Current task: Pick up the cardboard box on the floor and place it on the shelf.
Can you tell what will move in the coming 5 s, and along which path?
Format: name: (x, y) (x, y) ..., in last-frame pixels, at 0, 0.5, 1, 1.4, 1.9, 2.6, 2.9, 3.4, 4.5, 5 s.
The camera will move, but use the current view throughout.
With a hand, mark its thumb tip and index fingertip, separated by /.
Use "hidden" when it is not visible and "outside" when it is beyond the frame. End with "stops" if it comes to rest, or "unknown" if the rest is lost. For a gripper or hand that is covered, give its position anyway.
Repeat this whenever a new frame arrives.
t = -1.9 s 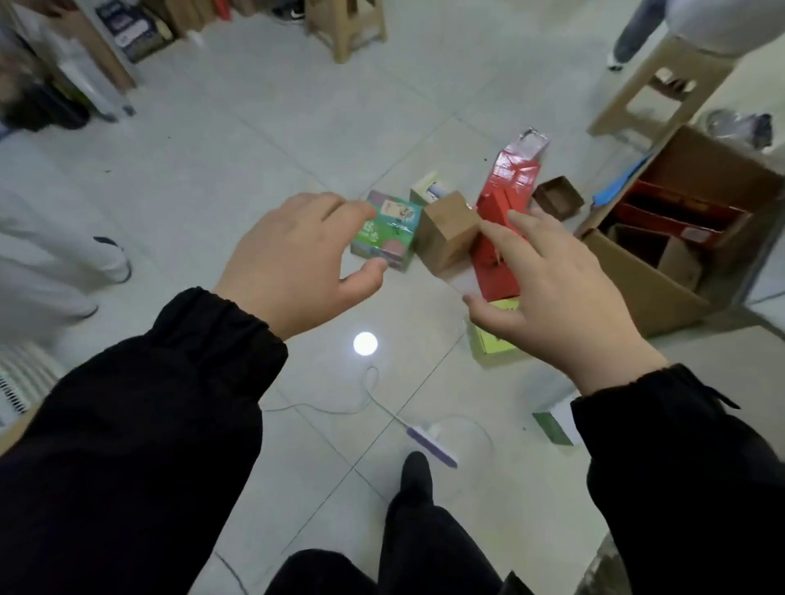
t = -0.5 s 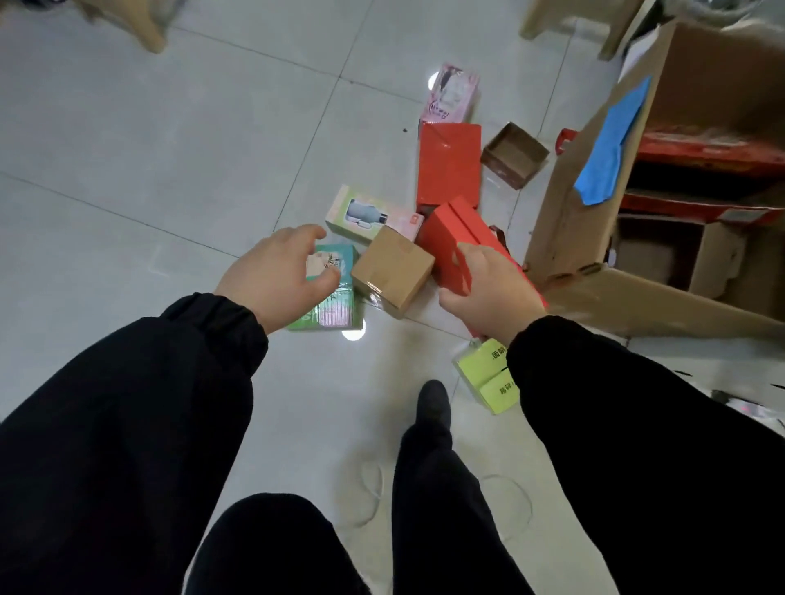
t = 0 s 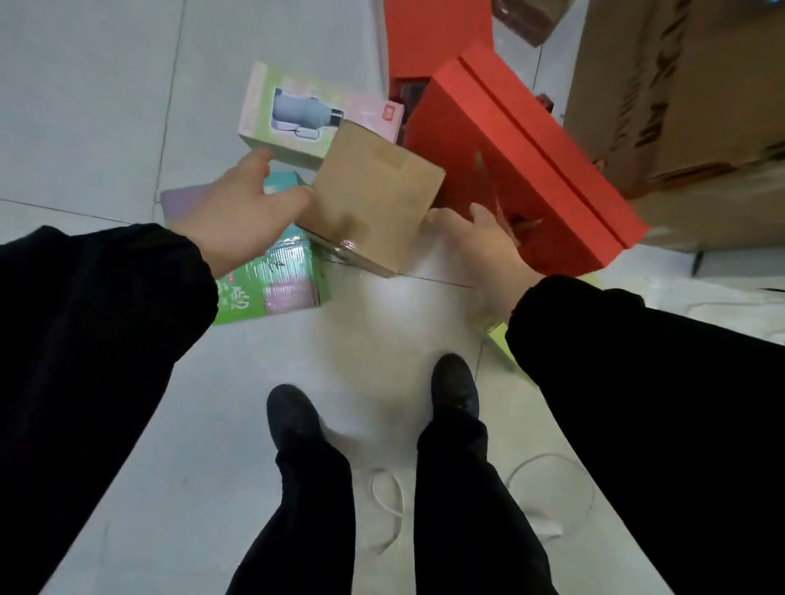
brown taped cardboard box: (368, 196) (390, 196) outside hidden hidden hidden hidden hidden hidden hidden
left hand: (306, 185)/(273, 145) (302, 209)/(317, 213) unknown
right hand: (424, 206)/(466, 204) (414, 199)/(417, 204) unknown

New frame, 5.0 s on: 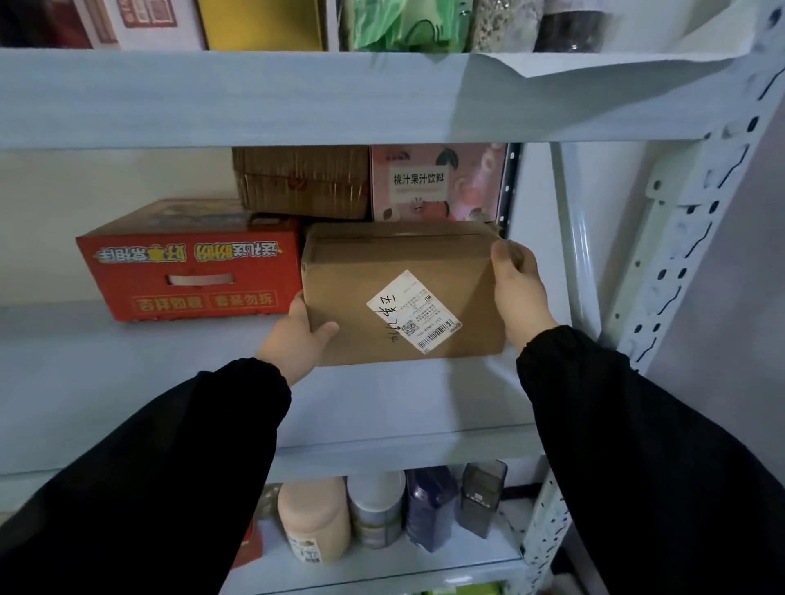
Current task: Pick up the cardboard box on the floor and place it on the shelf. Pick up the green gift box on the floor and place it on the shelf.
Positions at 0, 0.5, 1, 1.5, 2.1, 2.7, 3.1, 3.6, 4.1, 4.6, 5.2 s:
brown taped cardboard box: (407, 294) (407, 293) (449, 286) stops
left hand: (331, 320)/(304, 293) (314, 312)/(288, 297) (404, 363)/(395, 329) outside unknown
right hand: (499, 241)/(504, 240) (475, 248)/(473, 230) (476, 397)/(474, 334) unknown

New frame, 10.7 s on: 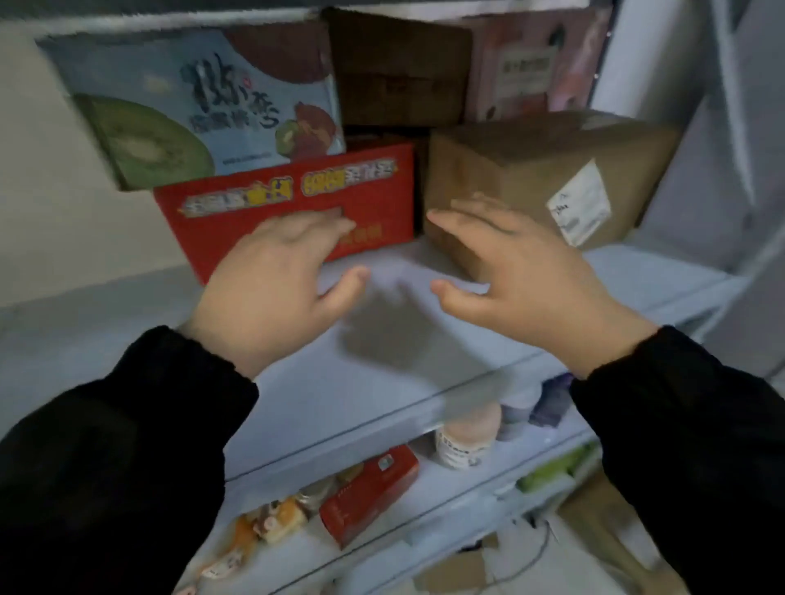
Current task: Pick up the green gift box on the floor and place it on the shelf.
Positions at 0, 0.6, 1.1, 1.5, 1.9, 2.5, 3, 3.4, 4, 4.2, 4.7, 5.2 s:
left hand: (362, 264)/(347, 229) outside unknown
right hand: (435, 280)/(436, 214) outside unknown

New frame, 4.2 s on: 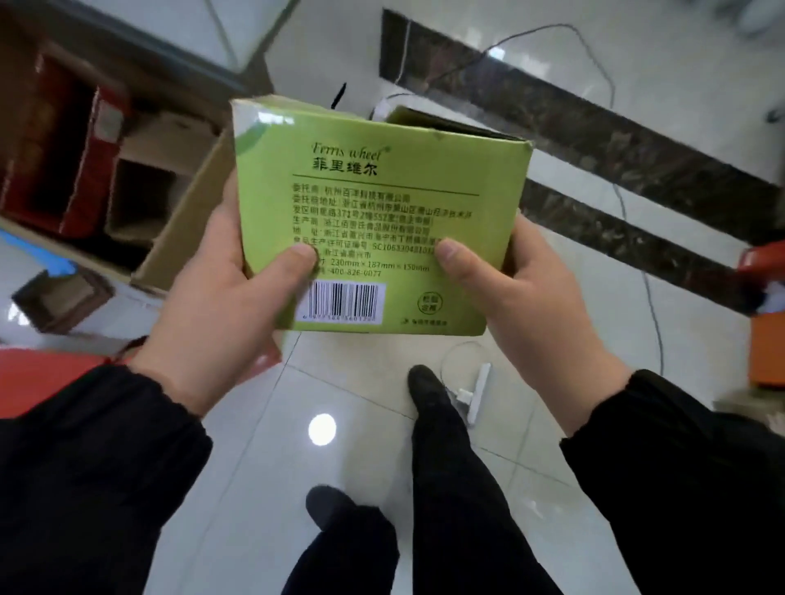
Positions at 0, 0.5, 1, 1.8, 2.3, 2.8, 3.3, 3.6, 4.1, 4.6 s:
lime green apple juice box: (380, 221) outside hidden hidden hidden hidden hidden hidden hidden hidden

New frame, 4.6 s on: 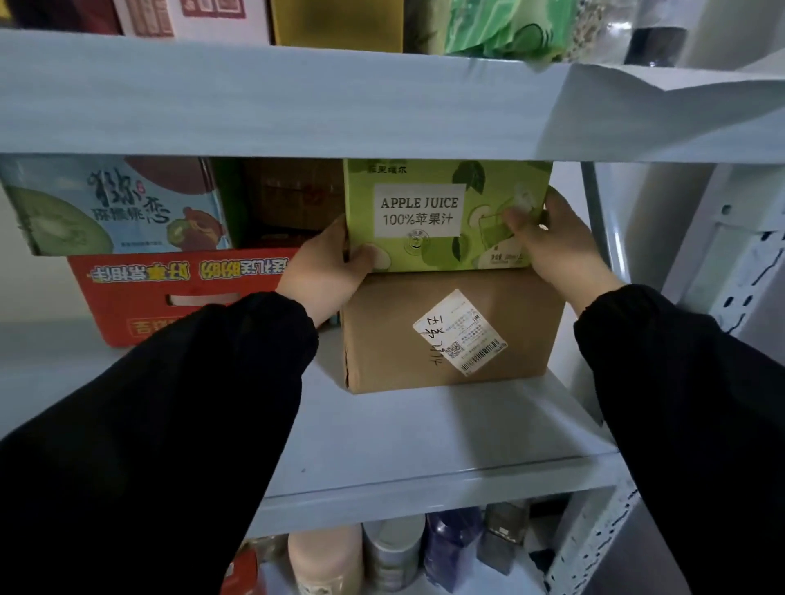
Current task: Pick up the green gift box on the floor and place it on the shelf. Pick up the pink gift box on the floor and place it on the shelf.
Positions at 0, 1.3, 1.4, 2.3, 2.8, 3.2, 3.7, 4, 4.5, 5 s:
left hand: (377, 250)/(377, 231) (437, 382)/(430, 356) (474, 427)/(468, 396) unknown
right hand: (509, 206)/(516, 191) (531, 402)/(545, 345) (568, 477)/(592, 413) unknown

